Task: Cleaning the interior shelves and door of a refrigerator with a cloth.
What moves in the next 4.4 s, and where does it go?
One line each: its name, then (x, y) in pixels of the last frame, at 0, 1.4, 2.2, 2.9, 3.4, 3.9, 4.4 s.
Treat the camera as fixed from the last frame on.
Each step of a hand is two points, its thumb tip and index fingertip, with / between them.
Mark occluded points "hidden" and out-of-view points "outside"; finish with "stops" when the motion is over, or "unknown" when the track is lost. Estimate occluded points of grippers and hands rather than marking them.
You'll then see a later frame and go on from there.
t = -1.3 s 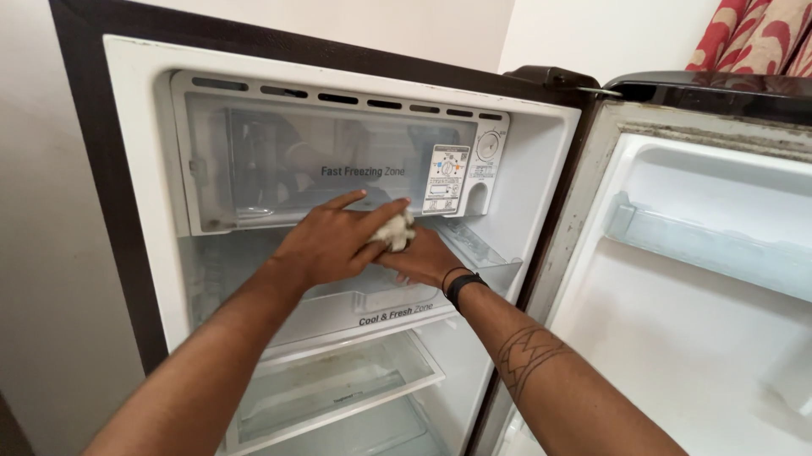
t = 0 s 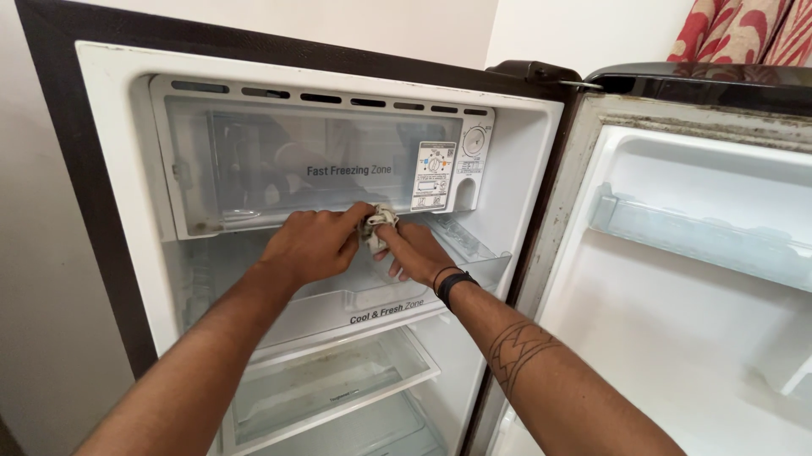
crumpled off-white cloth: (378, 228) (375, 265) (393, 268) (375, 267) (359, 247) (352, 246) (363, 243)
left hand: (353, 238)/(367, 211) (344, 255)/(357, 246) (342, 259)/(350, 258) (359, 291)/(356, 260) (353, 261)/(341, 237) (348, 254)/(332, 238) (361, 245)/(355, 238)
right hand: (378, 229)/(378, 247) (368, 278)/(400, 271) (395, 279)/(408, 268) (363, 270)/(384, 272) (365, 252)/(370, 265) (360, 262)/(376, 272) (361, 263)/(366, 233)

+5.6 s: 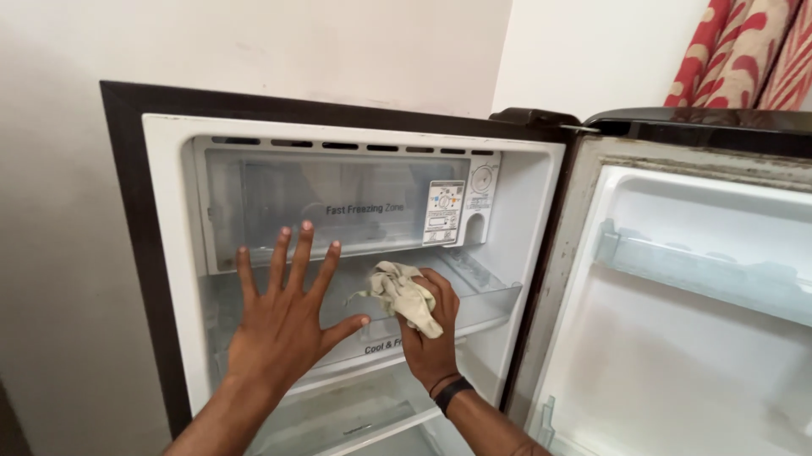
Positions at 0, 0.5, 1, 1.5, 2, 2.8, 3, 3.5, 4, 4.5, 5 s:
crumpled off-white cloth: (402, 295) (380, 275) (386, 272) (417, 304) (356, 348) (323, 351) (244, 371) (341, 350) (381, 346) (264, 369) (436, 332)
clear plastic Cool & Fresh drawer: (365, 314) (355, 301) (359, 289) (354, 281) stops
left hand: (364, 323)/(338, 246) (350, 302)/(321, 230) (336, 282)/(325, 227) (326, 277)/(319, 226) (236, 244)/(192, 259) (219, 252)/(186, 269) (216, 250)/(184, 266) (216, 252)/(186, 270) (219, 252)/(180, 274) stops
right hand: (397, 310)/(405, 280) (377, 284)/(384, 258) (379, 283)/(383, 258) (413, 312)/(423, 291) (360, 358)/(362, 331) (312, 369)/(310, 361) (238, 413)/(230, 392) (331, 372)/(328, 360) (382, 375)/(372, 359) (266, 404)/(250, 381) (436, 365)/(437, 333)

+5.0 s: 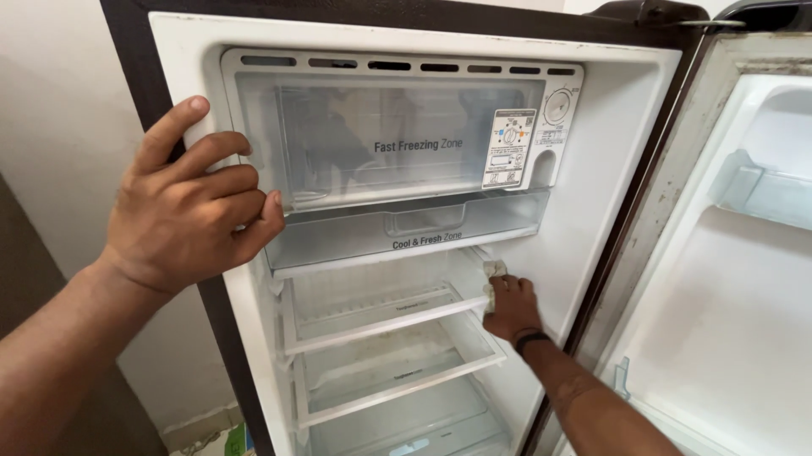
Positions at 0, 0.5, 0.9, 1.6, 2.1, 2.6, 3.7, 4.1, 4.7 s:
crumpled off-white cloth: (495, 280) (306, 335) (410, 289) (372, 278) (346, 292) (425, 280) (471, 125) (281, 154) (292, 196)
left hand: (275, 191)/(231, 215) (279, 182)/(236, 204) (274, 183)/(238, 209) (275, 184)/(241, 208) (276, 186)/(242, 215) (278, 184)/(240, 214) (285, 199)/(254, 200) (290, 203)/(270, 138) (285, 208)/(245, 188)
right hand: (492, 313)/(494, 280) (305, 354)/(294, 314) (410, 296)/(411, 279) (327, 316)/(329, 297) (336, 311)/(338, 277) (431, 290)/(421, 278) (456, 134)/(481, 109) (284, 140)/(314, 91) (383, 172)/(383, 168)

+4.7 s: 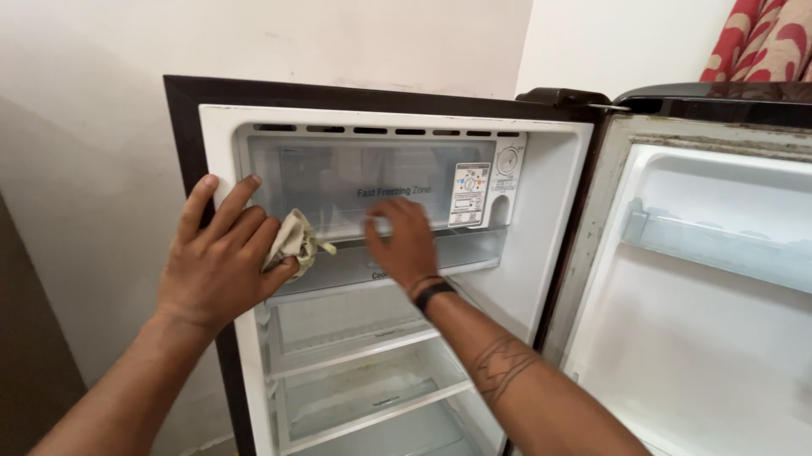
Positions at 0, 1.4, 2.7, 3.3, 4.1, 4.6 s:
crumpled off-white cloth: (296, 242) (345, 193) (396, 265) (383, 257) (386, 259) (494, 214)
left hand: (291, 252)/(259, 236) (326, 212)/(340, 176) (391, 290)/(392, 238) (344, 286)/(339, 253) (331, 308)/(312, 256) (336, 308)/(315, 250)
right hand: (372, 221)/(371, 218) (395, 310)/(404, 251) (383, 306)/(396, 255) (400, 271)/(395, 263) (400, 269)/(396, 257) (478, 222)/(518, 198)

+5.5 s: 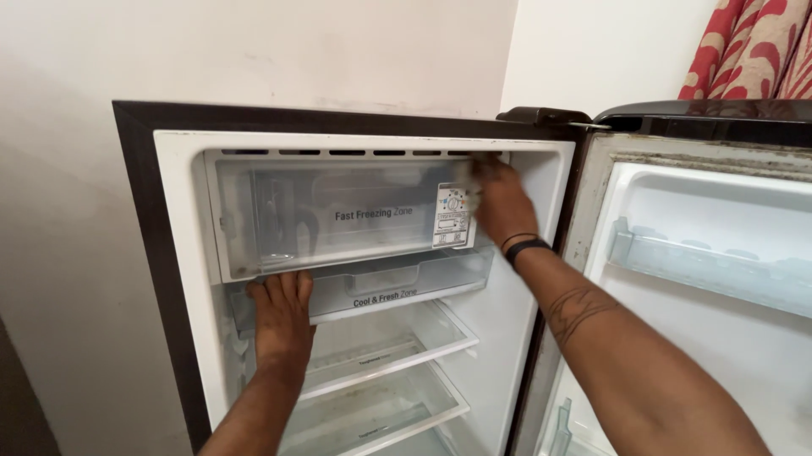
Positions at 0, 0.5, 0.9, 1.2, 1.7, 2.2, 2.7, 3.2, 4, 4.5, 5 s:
crumpled off-white cloth: (475, 181) (464, 242) (387, 270) (349, 283) (309, 299) (332, 291) (324, 277) (285, 174) (283, 217) (306, 259) (350, 290)
left hand: (311, 327)/(294, 266) (311, 322)/(296, 263) (317, 321)/(299, 262) (344, 321)/(296, 270) (315, 316)/(303, 279) (311, 309)/(301, 287) (311, 303)/(294, 265) (293, 189)/(244, 165) (285, 253)/(291, 224) (295, 270)/(298, 258) (340, 307)/(337, 263)
right hand: (486, 199)/(473, 167) (469, 253)/(482, 217) (403, 287)/(383, 261) (367, 296)/(343, 261) (321, 320)/(298, 278) (351, 308)/(373, 272) (365, 326)/(366, 268) (369, 329)/(371, 268) (374, 327)/(375, 271) (365, 329)/(378, 266) (354, 324)/(380, 268)

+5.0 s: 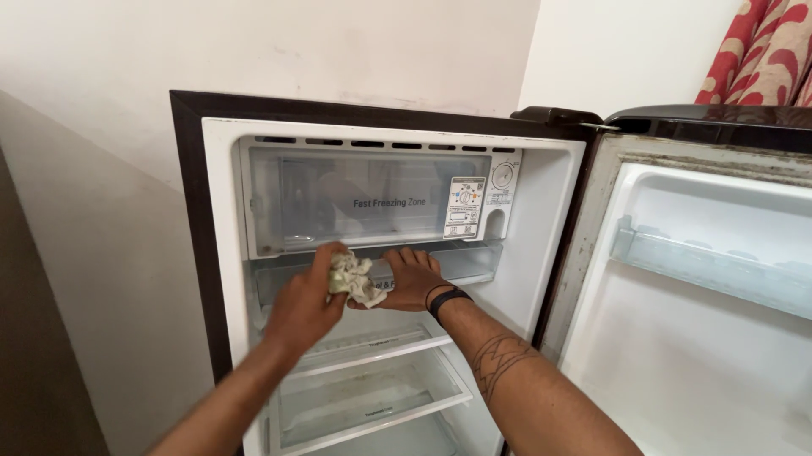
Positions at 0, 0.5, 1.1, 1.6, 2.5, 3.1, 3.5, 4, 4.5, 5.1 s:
crumpled off-white cloth: (354, 279) (380, 281) (377, 280) (378, 280) (381, 279) (326, 240) (417, 265) (442, 327) (351, 367) (367, 361)
left hand: (343, 294)/(342, 251) (363, 281)/(367, 263) (324, 310)/(308, 260) (336, 302)/(304, 265) (325, 309)/(302, 267) (324, 310)/(307, 264) (324, 310)/(300, 267) (322, 310)/(300, 263) (322, 313)/(301, 262) (338, 324)/(310, 272)
right hand: (356, 312)/(385, 260) (374, 286)/(383, 260) (376, 283)/(381, 261) (381, 285)/(381, 257) (386, 291)/(380, 259) (326, 265)/(333, 226) (430, 284)/(416, 256) (451, 335)/(441, 311) (352, 396)/(328, 366) (357, 376)/(356, 351)

